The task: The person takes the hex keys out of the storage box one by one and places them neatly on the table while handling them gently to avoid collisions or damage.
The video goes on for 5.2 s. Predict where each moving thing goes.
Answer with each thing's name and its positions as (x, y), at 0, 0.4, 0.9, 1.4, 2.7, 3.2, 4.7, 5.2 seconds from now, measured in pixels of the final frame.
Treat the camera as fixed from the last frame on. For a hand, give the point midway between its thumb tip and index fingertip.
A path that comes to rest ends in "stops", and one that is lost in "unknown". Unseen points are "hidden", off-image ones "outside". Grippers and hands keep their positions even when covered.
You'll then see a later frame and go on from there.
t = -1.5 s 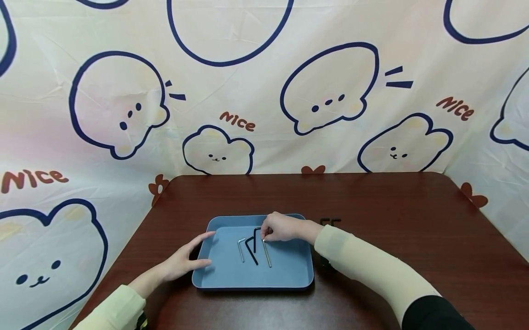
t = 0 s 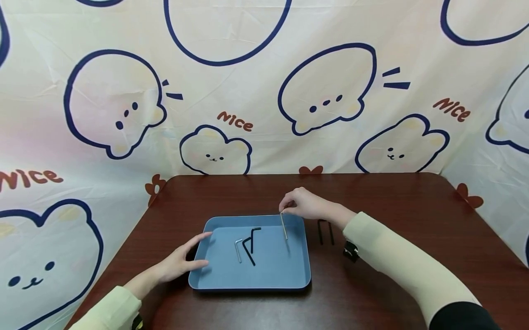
gold hex key: (283, 225) (298, 216) (314, 213) (326, 215) (338, 222) (338, 226) (343, 232) (341, 232)
right hand: (276, 213) (291, 205) (306, 202) (319, 203) (332, 210) (332, 214) (336, 220) (336, 221)

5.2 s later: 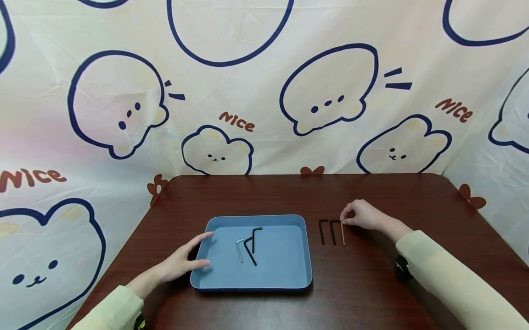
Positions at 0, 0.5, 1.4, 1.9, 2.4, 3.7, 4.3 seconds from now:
right hand: (337, 222) (337, 222) (325, 209) (308, 207) (289, 210) (245, 229) (243, 232)

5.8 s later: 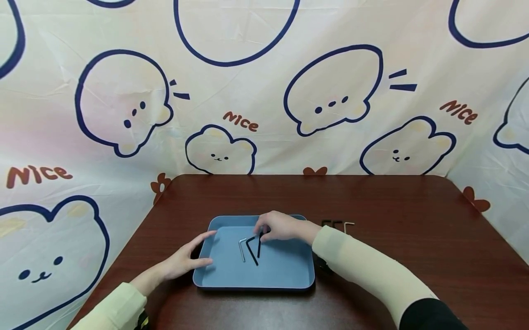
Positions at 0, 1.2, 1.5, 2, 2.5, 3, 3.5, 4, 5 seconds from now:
black hex key: (260, 245) (269, 252) (268, 254) (268, 253) (270, 246) (275, 238) (284, 226) (295, 221) (324, 214)
right hand: (252, 238) (258, 241) (258, 242) (259, 241) (261, 236) (265, 227) (275, 215) (287, 210) (317, 205)

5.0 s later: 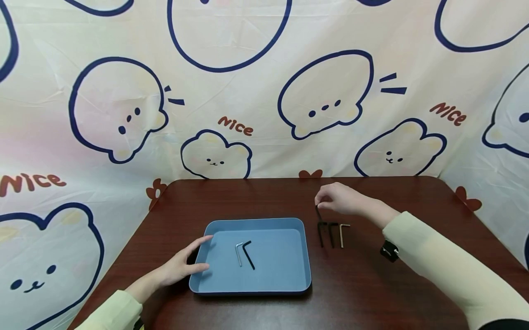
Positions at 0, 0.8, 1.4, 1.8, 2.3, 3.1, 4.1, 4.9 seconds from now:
black hex key: (319, 216) (342, 219) (354, 225) (357, 231) (356, 236) (353, 238) stops
right hand: (312, 207) (336, 208) (348, 214) (350, 219) (350, 226) (348, 226) (341, 214) (310, 213)

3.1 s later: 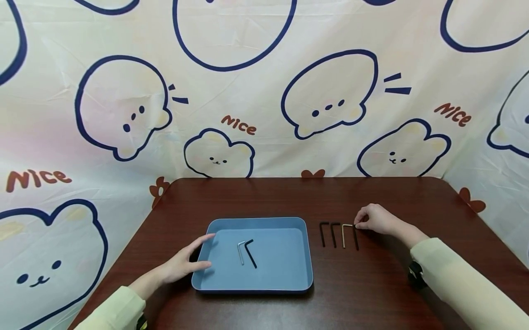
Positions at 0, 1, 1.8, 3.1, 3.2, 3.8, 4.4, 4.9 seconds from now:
right hand: (351, 226) (343, 214) (312, 213) (261, 225) (259, 226) (252, 235) (244, 248) (246, 249)

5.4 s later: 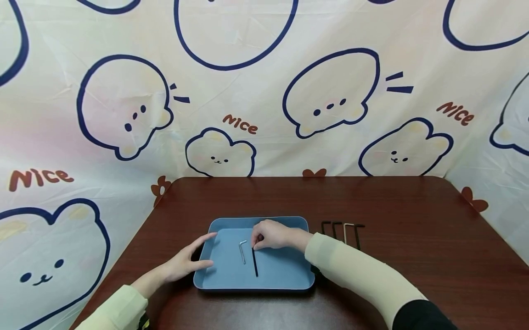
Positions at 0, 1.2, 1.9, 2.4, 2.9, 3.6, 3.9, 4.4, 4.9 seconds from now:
black hex key: (255, 261) (260, 251) (274, 233) (291, 225) (311, 220) (340, 219) (350, 218) (360, 222) (365, 230)
right hand: (247, 249) (252, 240) (268, 222) (285, 214) (305, 210) (334, 207) (345, 208) (356, 211) (360, 218)

